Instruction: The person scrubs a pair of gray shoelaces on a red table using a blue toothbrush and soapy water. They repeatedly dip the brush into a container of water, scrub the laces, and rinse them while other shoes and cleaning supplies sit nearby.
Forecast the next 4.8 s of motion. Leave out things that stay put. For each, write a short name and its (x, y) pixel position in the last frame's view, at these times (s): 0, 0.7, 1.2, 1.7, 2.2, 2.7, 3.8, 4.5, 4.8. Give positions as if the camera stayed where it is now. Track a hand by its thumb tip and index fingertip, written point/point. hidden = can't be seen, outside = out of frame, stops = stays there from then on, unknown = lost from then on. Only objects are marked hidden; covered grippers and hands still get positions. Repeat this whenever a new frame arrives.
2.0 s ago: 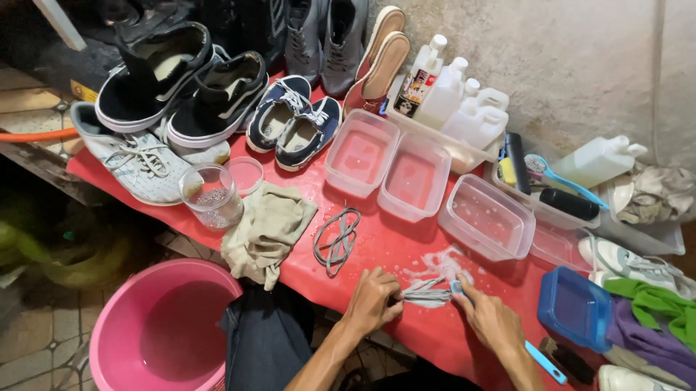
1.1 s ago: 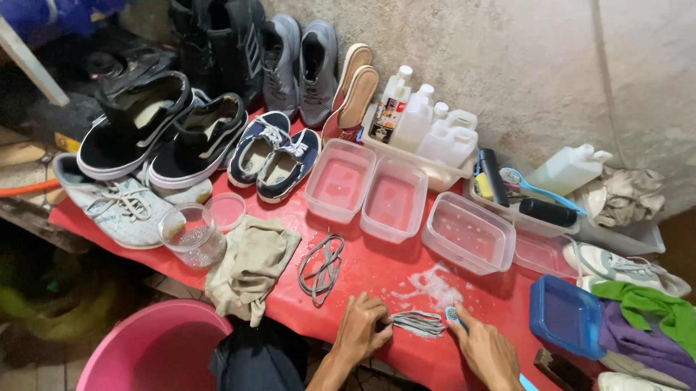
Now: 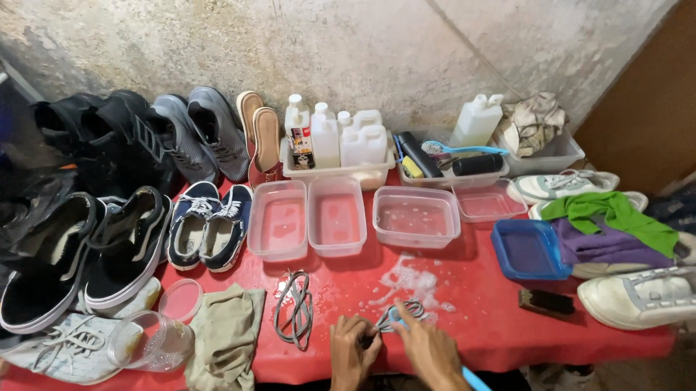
blue long-handled scrub brush: (440, 352) (448, 346) (439, 353) (473, 322) (433, 353) (461, 327) (458, 324) (474, 327) (446, 326)
right hand: (393, 326)/(398, 302) (394, 326)/(395, 297) (384, 337)/(383, 305) (419, 299)/(420, 275) (376, 334)/(378, 305) (411, 300)/(415, 277) (404, 304)/(405, 280) (421, 301)/(425, 276) (391, 312)/(393, 287)

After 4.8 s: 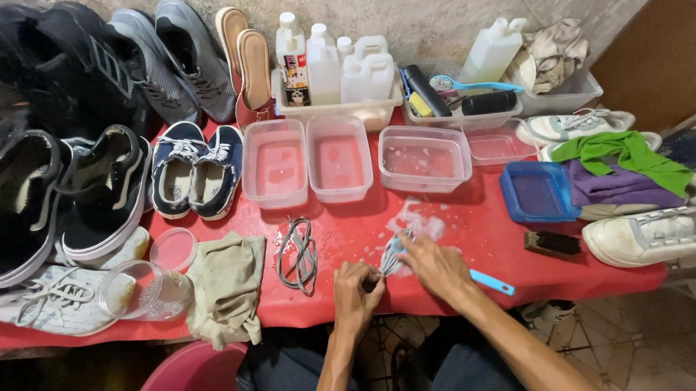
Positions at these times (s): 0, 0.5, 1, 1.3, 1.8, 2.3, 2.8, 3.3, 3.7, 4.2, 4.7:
blue long-handled scrub brush: (454, 268) (447, 264) (467, 254) (464, 257) (454, 260) (461, 257) (443, 263) (464, 250) (453, 258) (466, 254) (444, 275)
right hand: (397, 256)/(398, 232) (390, 261)/(388, 232) (411, 246)/(412, 222) (407, 249)/(406, 222) (395, 258)/(391, 230) (404, 253)/(402, 222) (386, 267)/(379, 238) (407, 240)/(407, 216) (394, 254)/(392, 224) (410, 243)/(410, 216) (387, 275)/(382, 245)

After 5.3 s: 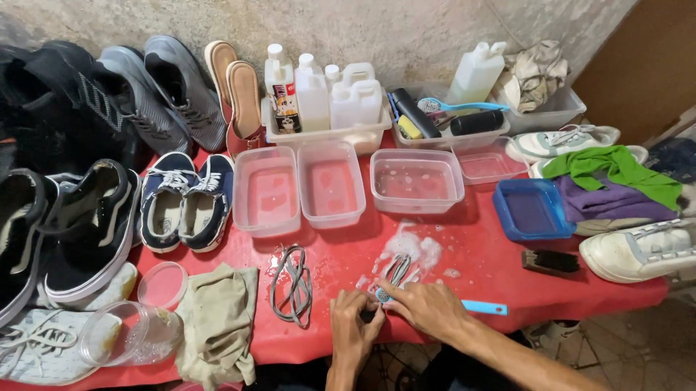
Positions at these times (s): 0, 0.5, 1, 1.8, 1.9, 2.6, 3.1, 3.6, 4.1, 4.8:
blue long-handled scrub brush: (443, 303) (466, 277) (442, 301) (467, 275) (449, 286) (445, 294) (469, 274) (478, 271) (443, 295) (447, 287)
right hand: (384, 310)/(378, 280) (408, 268)/(408, 240) (384, 305)/(376, 274) (409, 266)/(408, 239) (387, 283)/(385, 253) (388, 298)/(377, 273) (411, 267)/(409, 243) (419, 259)/(418, 230) (384, 295)/(378, 265) (389, 286)/(382, 261)

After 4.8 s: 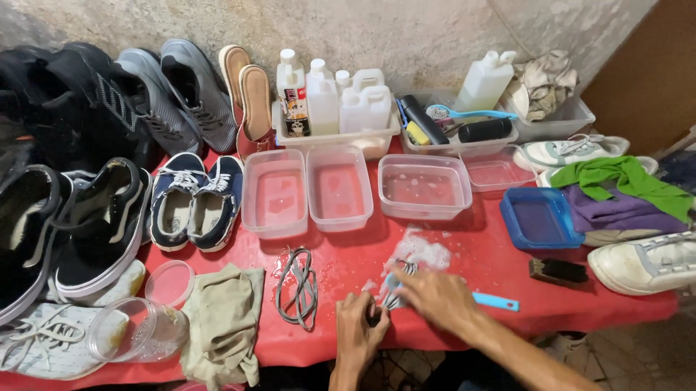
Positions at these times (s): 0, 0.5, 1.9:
blue long-handled scrub brush: (454, 293) (475, 284) (451, 304)
right hand: (395, 291)/(389, 265) (416, 279)/(413, 250) (392, 305)/(388, 277)

